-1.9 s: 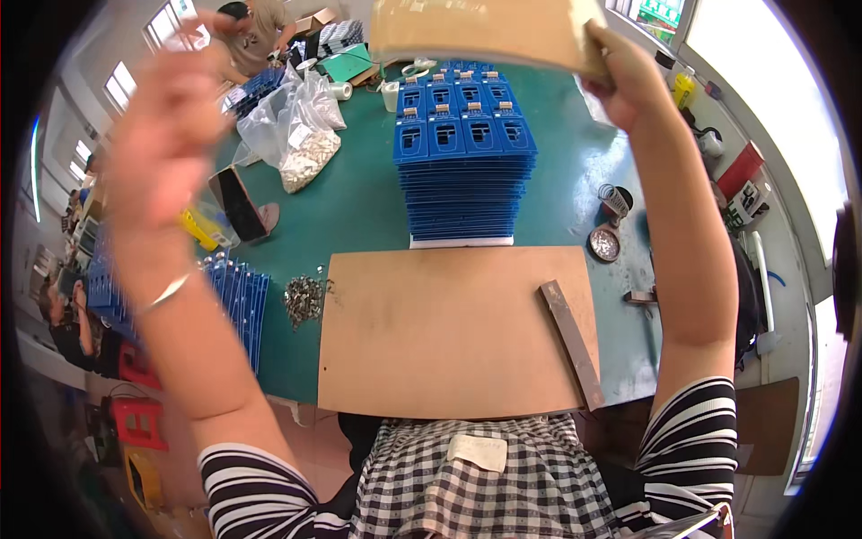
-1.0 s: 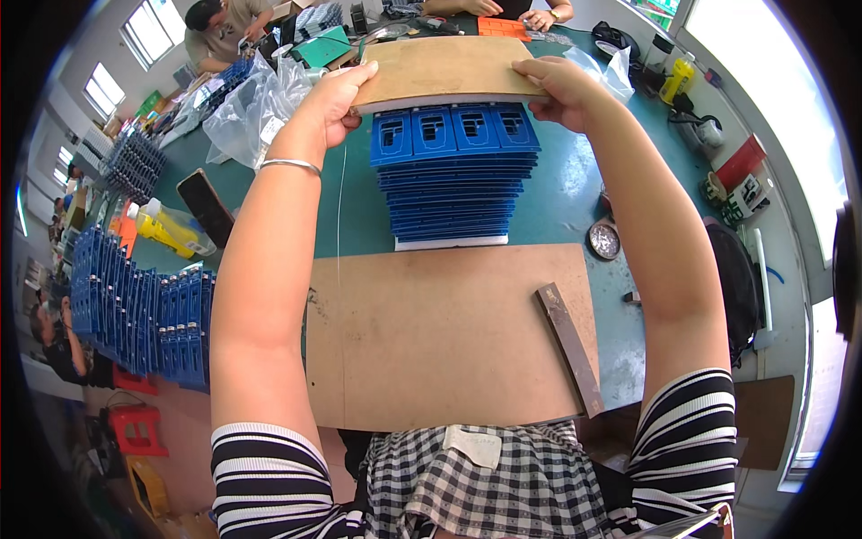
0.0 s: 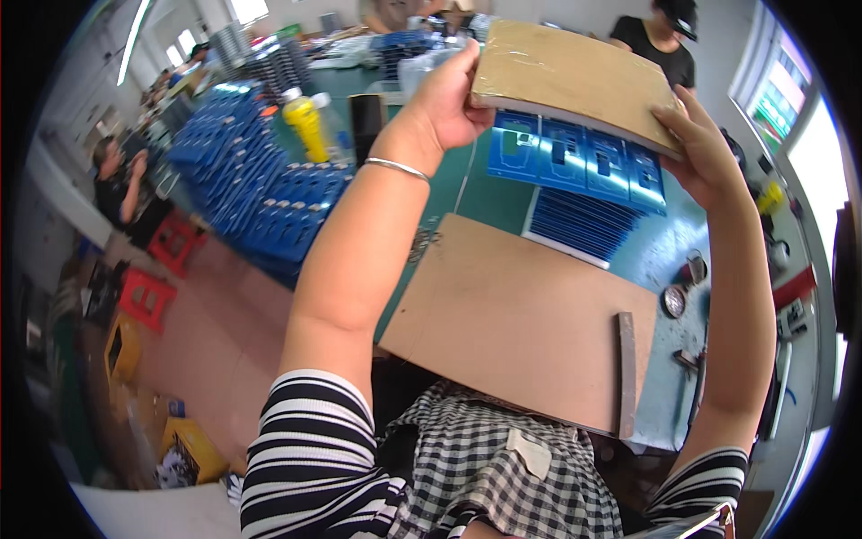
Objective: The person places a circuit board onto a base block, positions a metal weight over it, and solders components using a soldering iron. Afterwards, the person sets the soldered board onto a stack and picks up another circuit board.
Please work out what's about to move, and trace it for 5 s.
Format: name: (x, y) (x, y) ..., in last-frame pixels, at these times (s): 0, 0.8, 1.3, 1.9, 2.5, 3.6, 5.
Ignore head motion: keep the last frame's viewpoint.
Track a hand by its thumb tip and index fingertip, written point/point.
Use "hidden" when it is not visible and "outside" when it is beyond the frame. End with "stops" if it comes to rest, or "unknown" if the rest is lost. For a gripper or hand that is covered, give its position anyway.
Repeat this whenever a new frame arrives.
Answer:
white foam block with tan backing: (576, 84) (414, 276) (488, 321) (581, 290) (549, 366) (519, 346) (515, 345)
blue circuit board panel: (576, 141) (390, 340) (447, 377) (518, 314) (536, 374) (499, 361) (500, 359)
left hand: (477, 43)/(495, 61) (376, 296)/(411, 270) (466, 305)/(507, 282) (566, 280)/(591, 260) (572, 396)/(596, 375) (533, 392)/(562, 378) (513, 396)/(521, 371)
right hand: (652, 103)/(653, 91) (511, 288)/(537, 260) (452, 308)/(473, 258) (565, 310)/(591, 264) (565, 435)/(590, 396) (567, 385)/(547, 324) (610, 394)/(638, 357)

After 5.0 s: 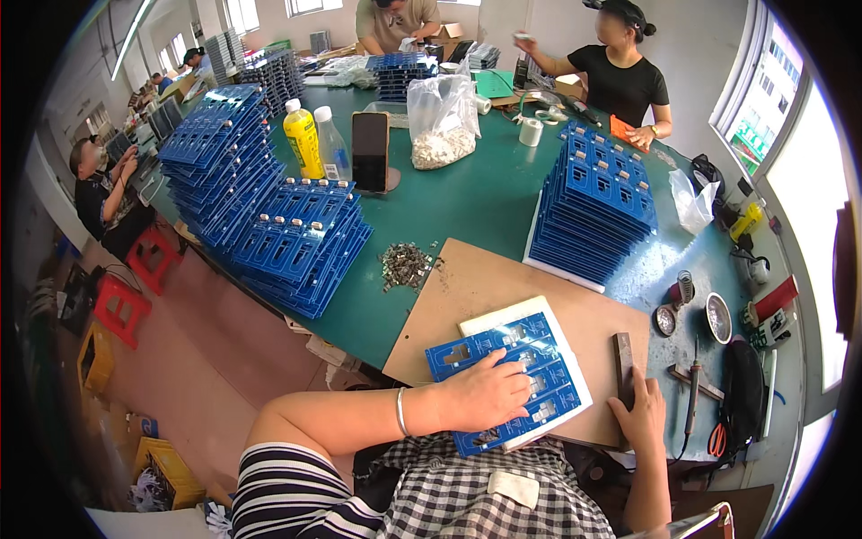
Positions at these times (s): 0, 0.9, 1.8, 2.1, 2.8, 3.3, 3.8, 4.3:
long brown metal bar: (625, 384) (537, 358) stops
gray and orange soldering iron: (694, 385) (694, 385) (699, 396) (571, 423) (613, 428) (588, 472) (578, 474) (576, 472)
thin silver solder wire: hidden hidden hidden hidden (472, 412) (499, 439) stops
left hand: (520, 418)/(526, 394) (508, 415)/(524, 392) (466, 400)/(471, 397) (516, 444)/(514, 438) (458, 412)/(462, 407) (472, 441)/(476, 443) (479, 442)/(480, 443) (481, 442)/(482, 445)
right hand: (608, 411)/(633, 374) (537, 371)/(553, 354) (701, 420)/(703, 406) (521, 486)/(549, 464) (611, 474)/(631, 430) (587, 481)/(598, 465) (575, 480)/(579, 466) (574, 479)/(576, 466)

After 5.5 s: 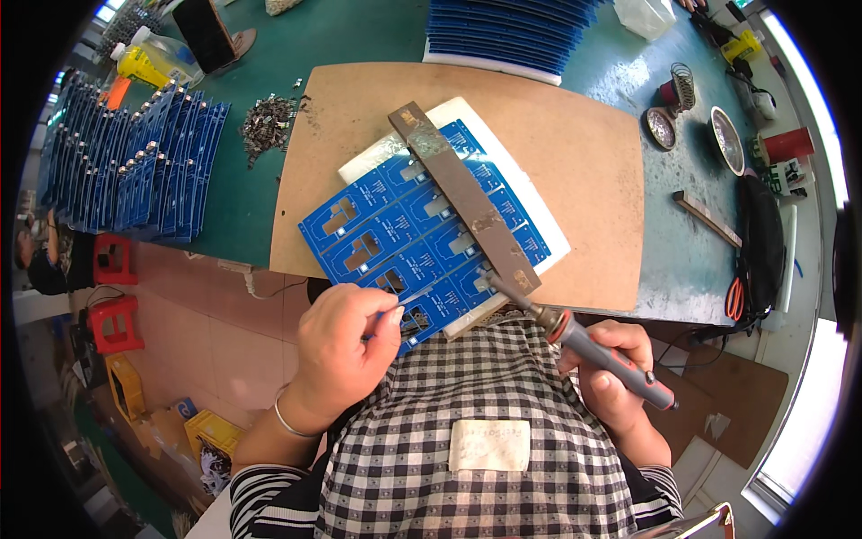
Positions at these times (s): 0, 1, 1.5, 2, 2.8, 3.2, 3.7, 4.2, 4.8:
gray and orange soldering iron: (585, 345) (570, 368) (567, 359) (563, 352) (564, 340) (551, 340) (546, 336) (543, 326) (546, 325)
thin silver solder wire: (420, 294) (450, 320) (450, 310) (449, 305) (438, 281) (430, 291) (432, 284) (430, 270) (431, 277)
left hand: (394, 313)/(388, 301) (417, 330)/(422, 333) (420, 325)/(425, 327) (423, 322)/(427, 321) (409, 297)/(410, 292) (408, 309)/(405, 311) (411, 300)/(407, 299) (409, 285)/(408, 283) (411, 294)/(410, 294)
right hand: (590, 377)/(592, 338) (568, 379)/(571, 353) (564, 374)/(568, 345) (561, 368)/(564, 339) (557, 363)/(564, 326) (545, 360)/(550, 325) (538, 354)/(545, 321) (535, 347)/(542, 313) (541, 346)/(547, 311)

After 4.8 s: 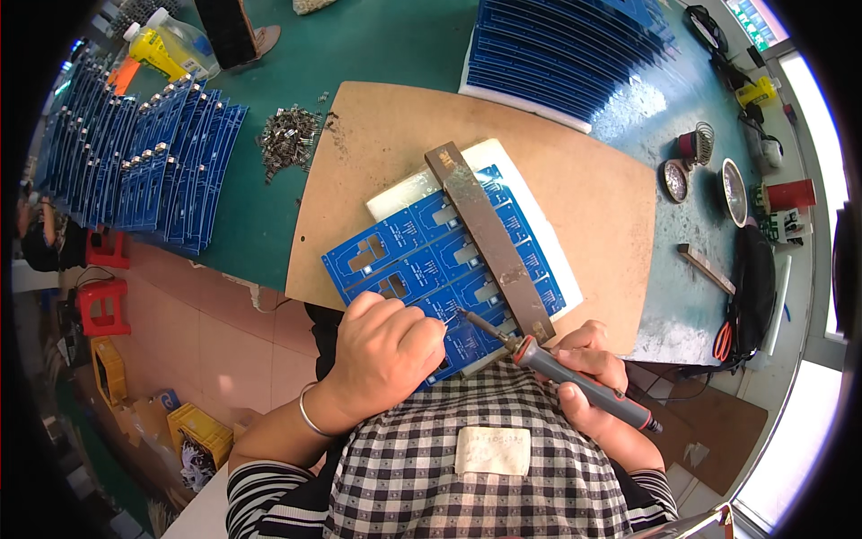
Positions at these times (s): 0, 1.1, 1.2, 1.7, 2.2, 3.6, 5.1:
gray and orange soldering iron: (556, 371) (559, 359) (558, 357) (549, 353) (548, 353) (569, 343) (555, 343)
thin silver solder wire: (451, 318) (446, 295) (444, 294) (441, 297) (441, 292) (411, 308) (413, 308)
left hand: (430, 331)/(431, 335) (416, 304)/(419, 304) (414, 303)/(417, 303) (420, 308)/(422, 311) (423, 298)/(415, 313) (364, 336)/(363, 338) (368, 333)/(368, 337)
right hand: (551, 390)/(558, 358) (553, 376)/(560, 345) (552, 377)/(561, 346) (540, 371)/(550, 341) (538, 372)/(548, 342) (572, 360)/(567, 328) (557, 357)/(553, 330)

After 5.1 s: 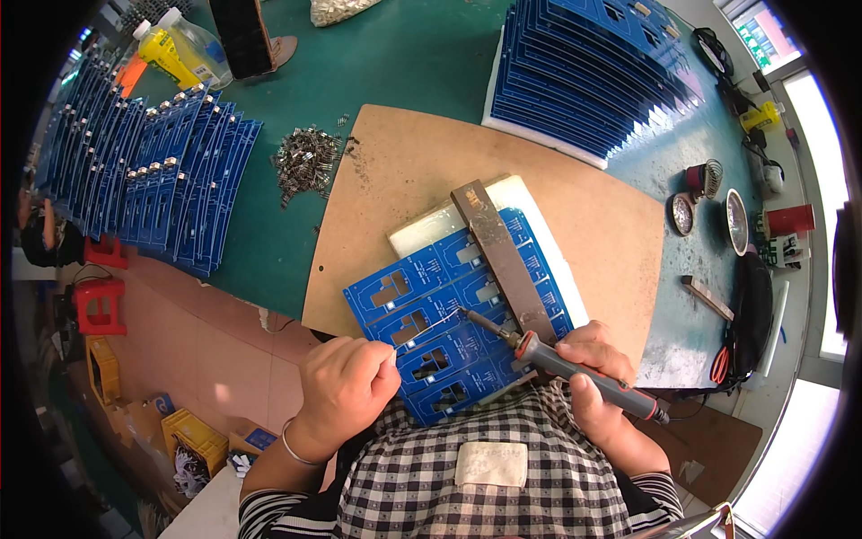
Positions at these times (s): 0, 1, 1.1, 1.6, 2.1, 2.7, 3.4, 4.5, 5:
gray and orange soldering iron: (560, 365) (562, 342) (557, 342) (548, 345) (546, 342) (550, 334) (545, 327) (612, 314) (693, 258)
thin silver solder wire: (427, 330) (415, 302) (418, 303) (418, 304) (418, 298) (423, 291) (417, 280) hidden hidden
left hand: (383, 353)/(384, 357) (372, 324)/(375, 330) (375, 325)/(377, 332) (378, 326)/(377, 334) (382, 320)/(379, 328) (387, 315)/(383, 325) (382, 301)/(383, 306) (282, 269)/(281, 264) (438, 238)/(444, 245)
right hand: (563, 378)/(559, 352) (567, 357)/(561, 329) (560, 357)/(554, 329) (546, 358)/(544, 328) (546, 355)/(542, 323) (549, 347)/(547, 317) (541, 341)/(538, 307) (615, 328)/(605, 299) (674, 269)/(680, 241)

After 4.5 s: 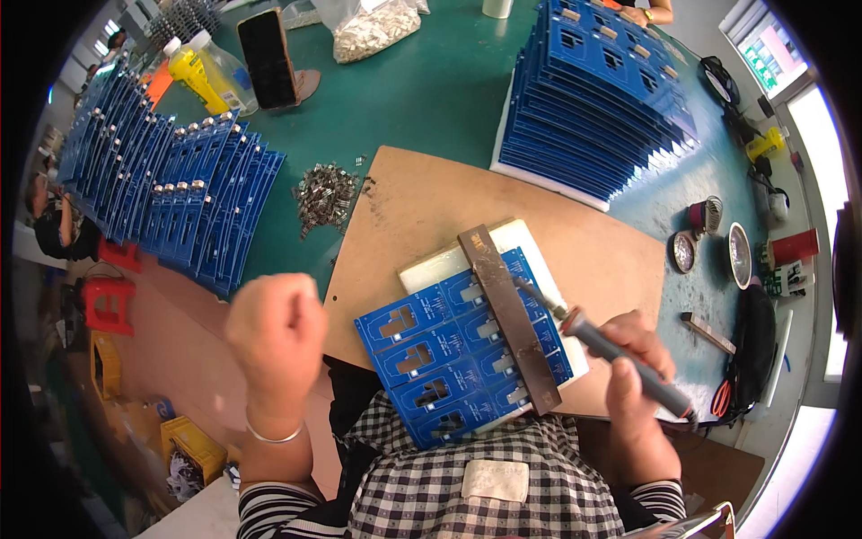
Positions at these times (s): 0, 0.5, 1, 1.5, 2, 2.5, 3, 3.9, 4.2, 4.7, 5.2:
gray and orange soldering iron: (606, 350) (688, 295) (613, 320) (609, 319) (607, 315) (605, 309) (605, 309) (615, 330) (612, 329) (611, 327) (614, 321)
left hand: (301, 295)/(301, 291) (444, 278)/(449, 286) (464, 297)/(472, 297) unknown
right hand: (607, 364)/(601, 336) (668, 307)/(675, 280) (605, 319)/(602, 307) (600, 317)/(598, 306) (601, 313)/(596, 303) (601, 306)/(594, 297) (600, 304)/(593, 297) (603, 333)/(601, 321) (603, 329)/(604, 317) (602, 328)/(600, 315) (607, 319)/(606, 308)

